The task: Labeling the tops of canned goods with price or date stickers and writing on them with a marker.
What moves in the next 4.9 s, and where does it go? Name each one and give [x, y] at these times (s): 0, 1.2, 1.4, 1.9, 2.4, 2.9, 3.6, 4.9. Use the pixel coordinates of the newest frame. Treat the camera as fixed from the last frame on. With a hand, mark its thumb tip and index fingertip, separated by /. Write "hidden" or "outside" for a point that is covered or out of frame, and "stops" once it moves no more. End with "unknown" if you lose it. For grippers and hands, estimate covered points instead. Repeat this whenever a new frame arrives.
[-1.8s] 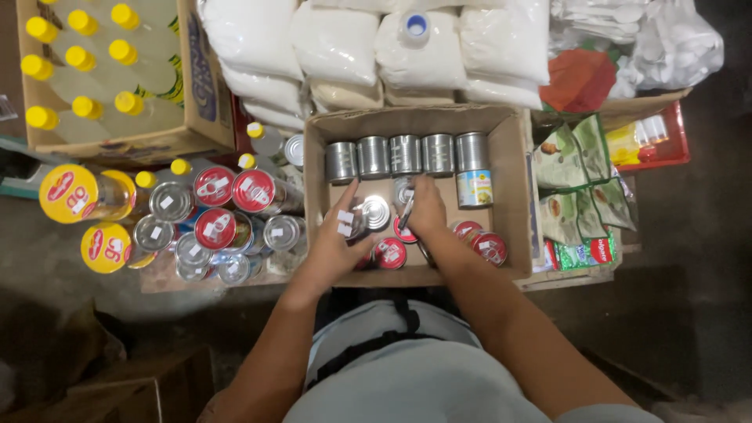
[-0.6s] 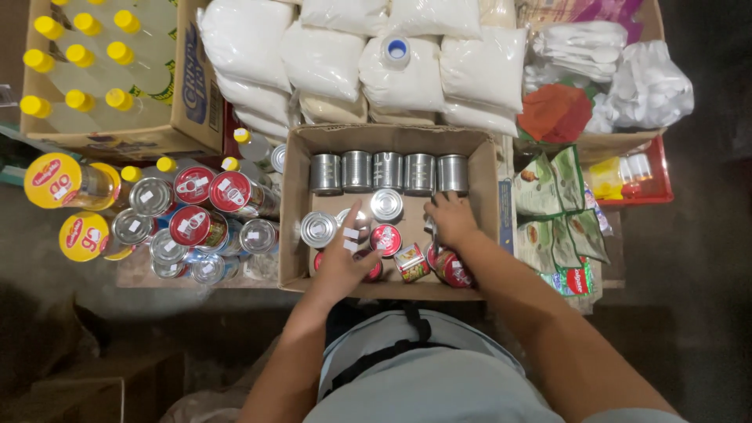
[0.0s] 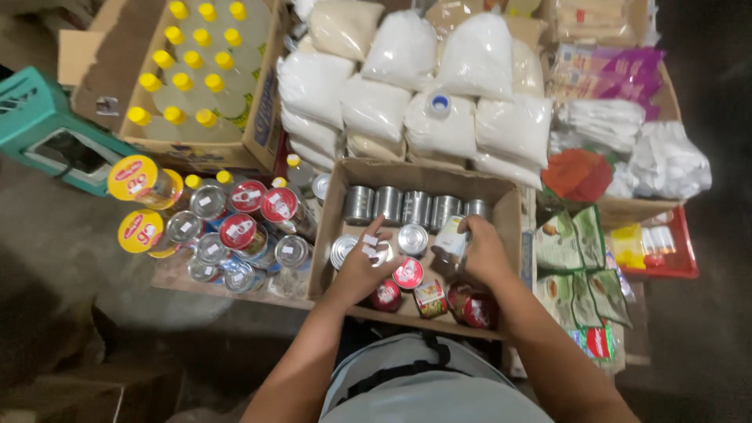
black and silver marker pen: hidden [336, 250] [328, 250] [327, 249] [328, 262] [325, 250] [339, 261] [346, 233]
small can with yellow and blue label: [451, 239] [252, 234] [247, 233] [246, 238] [242, 240] [233, 245] [226, 242] [219, 245]
small white sticker: [370, 240] [270, 224] [264, 229] [268, 232] [271, 236] [283, 234] [264, 231] [260, 238]
small white sticker: [369, 250] [269, 238] [262, 243] [265, 245] [263, 244] [251, 257] [246, 258] [244, 264]
left hand: [402, 263]/[380, 218] [312, 251]/[262, 168] [305, 257]/[253, 176] [303, 258]/[242, 175] [301, 261]/[235, 173] [294, 264]/[225, 183] [292, 261]/[214, 183] [293, 260]/[216, 187]
right hand: [465, 244]/[464, 228] [290, 218]/[300, 199] [280, 227]/[292, 203] [283, 232]/[292, 210] [285, 240]/[295, 222] [285, 237]/[299, 210] [289, 210]/[272, 197] [285, 233]/[290, 234]

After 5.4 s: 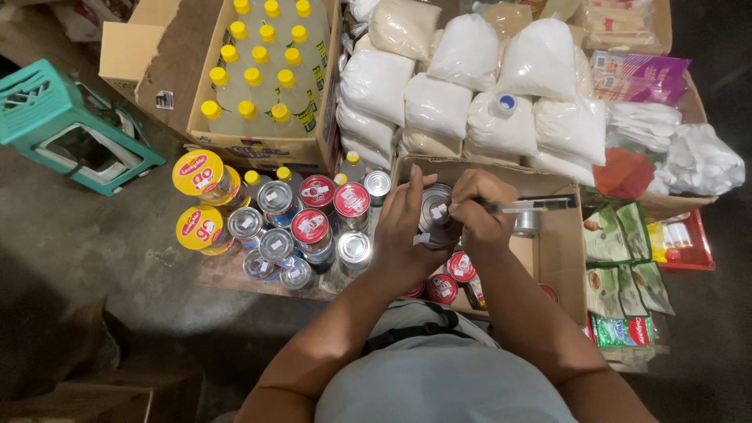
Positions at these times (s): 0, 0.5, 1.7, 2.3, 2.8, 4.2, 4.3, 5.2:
black and silver marker pen: [529, 204] [502, 218] [510, 235] [498, 259] [521, 202] [589, 261] [593, 260] [634, 209]
small can with yellow and blue label: [437, 213] [451, 212] [501, 226] [495, 248] hidden [531, 223] [531, 223] hidden
large silver can: [526, 220] [526, 220] [526, 220] [526, 220] [526, 220] [537, 195] [532, 198] [569, 188]
small white sticker: [421, 239] [426, 235] [448, 206] [450, 197] [457, 196] hidden hidden hidden
left hand: [453, 236]/[415, 162] [460, 240]/[419, 168] [466, 218]/[457, 152] [467, 211]/[462, 146] [466, 201]/[457, 138] [537, 215]/[551, 178] [528, 207]/[544, 179] [556, 210]/[584, 176]
right hand: [458, 210]/[463, 208] [440, 230]/[461, 179] [500, 235]/[518, 217] [492, 260]/[505, 241] [478, 197]/[476, 185] [576, 248]/[576, 236] [579, 247]/[581, 232] [613, 184]/[604, 179]

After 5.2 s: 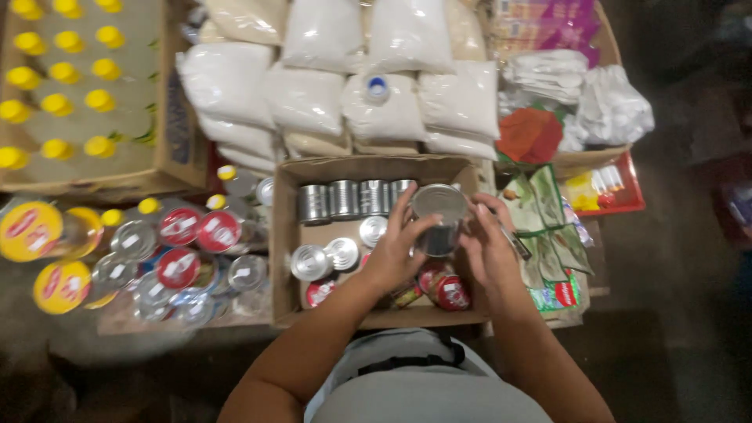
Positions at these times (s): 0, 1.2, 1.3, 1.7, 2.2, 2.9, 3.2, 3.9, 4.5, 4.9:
black and silver marker pen: [509, 235] [320, 320] [318, 320] [336, 303] [296, 340] [342, 337] [339, 335] [337, 336] [331, 320] [302, 318]
large silver can: [438, 219] [261, 303] [261, 302] [265, 301] [263, 305] [258, 308] [257, 307] [257, 308] [266, 300] [286, 291]
small white sticker: hidden [265, 301] [264, 300] [250, 308] [249, 314] [244, 317] [243, 315] [243, 315] [250, 307] [285, 290]
left hand: [425, 248]/[438, 217] [278, 308]/[218, 277] [278, 311]/[217, 280] [281, 319]/[216, 279] [278, 321]/[217, 284] [272, 327]/[209, 288] [270, 329]/[207, 286] [272, 326]/[208, 289] [279, 326]/[217, 280] [293, 309]/[245, 266]
right hand: [484, 209]/[479, 199] [270, 298]/[275, 272] [268, 301]/[275, 271] [287, 270]/[299, 248] [257, 298]/[256, 275] [272, 328]/[277, 316] [266, 322]/[274, 314] [263, 325]/[272, 317] [274, 276]/[273, 256] [242, 312]/[259, 249]

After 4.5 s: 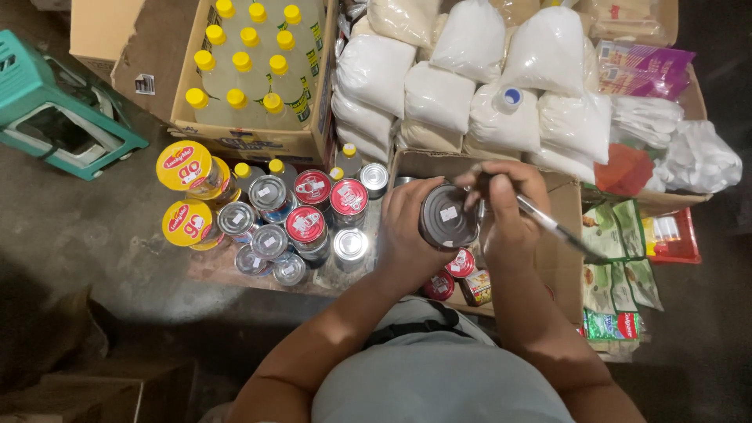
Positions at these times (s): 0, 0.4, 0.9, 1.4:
black and silver marker pen: [545, 221] [504, 224] [603, 233] [574, 225]
large silver can: [449, 216] [460, 215] [489, 210] [546, 211]
small white sticker: [449, 214] [468, 210] [489, 207] [548, 209]
left hand: [458, 239]/[440, 180] [464, 231]/[452, 178] [496, 233]/[483, 175] [540, 229]/[539, 179]
right hand: [501, 179]/[493, 168] [453, 211]/[466, 167] [600, 182]/[573, 170] [527, 244]/[552, 174]

